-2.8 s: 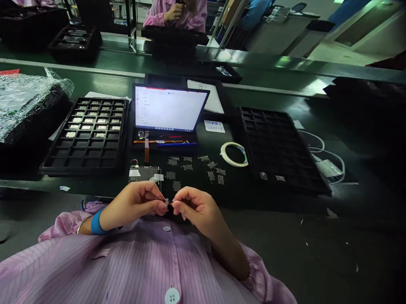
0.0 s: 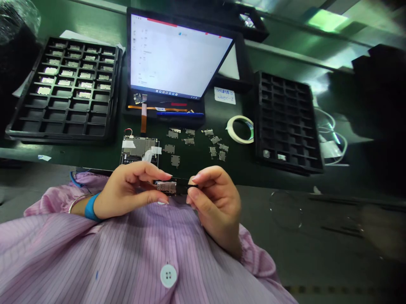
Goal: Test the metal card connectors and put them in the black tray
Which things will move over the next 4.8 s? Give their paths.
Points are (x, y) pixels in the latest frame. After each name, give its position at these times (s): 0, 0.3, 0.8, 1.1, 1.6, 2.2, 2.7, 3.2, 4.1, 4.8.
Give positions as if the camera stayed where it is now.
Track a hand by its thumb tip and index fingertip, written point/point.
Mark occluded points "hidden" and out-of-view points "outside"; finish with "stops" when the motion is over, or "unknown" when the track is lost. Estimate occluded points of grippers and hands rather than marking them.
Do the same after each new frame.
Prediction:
metal card connector: (166, 187) (167, 189) (167, 188) (166, 191) (166, 180) (165, 141) (164, 142) (164, 141) (171, 137) (172, 137)
left hand: (167, 201)/(170, 180) (169, 203)/(172, 183) (167, 201)/(170, 183) (168, 205)/(169, 186) (165, 177)/(168, 172) (152, 154)/(156, 144) (152, 154)/(156, 143) (152, 154)/(158, 144) (166, 144)/(168, 143) (166, 145)/(169, 143)
right hand: (188, 186)/(192, 181) (181, 188)/(185, 180) (178, 187)/(177, 170) (180, 189)/(163, 174) (176, 182)/(169, 184) (170, 140)/(167, 135) (170, 141)/(167, 136) (169, 140)/(166, 136) (173, 140)/(173, 133) (175, 140)/(174, 137)

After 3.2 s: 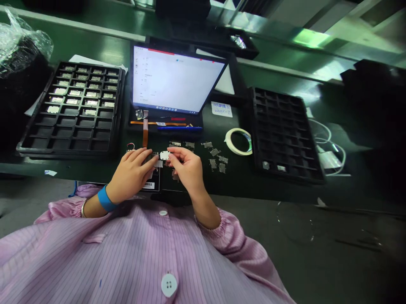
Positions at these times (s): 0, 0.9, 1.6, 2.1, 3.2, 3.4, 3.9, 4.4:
metal card connector: (164, 155) (171, 151) (172, 151) hidden hidden hidden hidden hidden
left hand: (153, 168)/(159, 158) (167, 158)/(168, 157) (167, 158)/(169, 156) stops
right hand: (169, 155)/(167, 150) (174, 154)/(173, 147) (175, 154)/(174, 151) (178, 163)/(171, 154) (178, 163)/(170, 155) (177, 163)/(170, 155) (176, 163)/(170, 155) (181, 164)/(174, 156)

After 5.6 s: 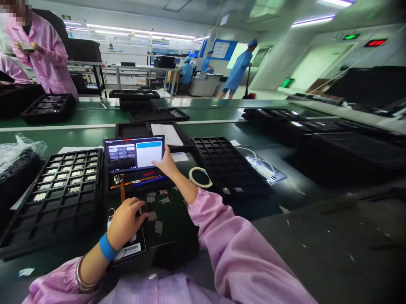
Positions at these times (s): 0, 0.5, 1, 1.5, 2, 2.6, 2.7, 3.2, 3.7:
metal card connector: hidden hidden hidden (142, 209) (136, 212) (139, 210) (140, 209) (136, 243) hidden
left hand: (145, 211)/(146, 205) (145, 212)/(146, 205) (146, 212)/(147, 205) (144, 213)/(145, 199) (132, 233)/(134, 218) (131, 231)/(134, 218) (131, 231)/(133, 218) (135, 242)/(136, 240) (144, 261)/(146, 247)
right hand: (153, 163)/(163, 143) (155, 154)/(159, 149) (150, 169)/(154, 154) (149, 210)/(145, 203) (145, 217)/(137, 214) (142, 210)/(139, 201) (144, 211)/(139, 204) (137, 248)/(127, 236) (142, 252)/(151, 264)

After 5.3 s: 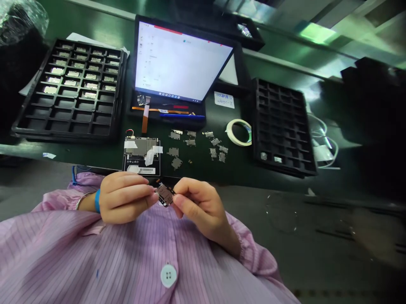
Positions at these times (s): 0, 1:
metal card connector: (165, 194) (203, 152)
left hand: (155, 191)/(149, 199) (138, 169)/(147, 164)
right hand: (173, 196)/(177, 208) (206, 153)/(209, 153)

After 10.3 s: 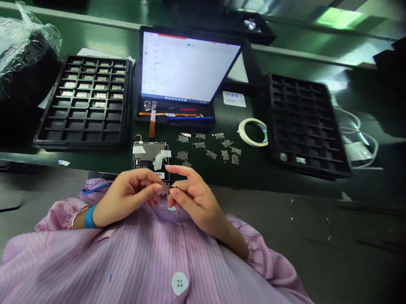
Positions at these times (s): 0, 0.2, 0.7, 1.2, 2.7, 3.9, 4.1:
metal card connector: (164, 188) (165, 191) (178, 160) (173, 145) (177, 142) (179, 144) (179, 145)
left hand: (163, 186)/(163, 190) (164, 187)/(164, 191) (159, 167)/(159, 154) (161, 160)/(165, 150) (174, 151)/(176, 141) (175, 149)/(174, 148) (177, 148)/(174, 146)
right hand: (172, 190)/(164, 169) (168, 191)/(163, 173) (183, 159)/(182, 156) (177, 144)/(174, 140) (179, 144)/(175, 137) (183, 143)/(180, 136) (181, 143)/(179, 135)

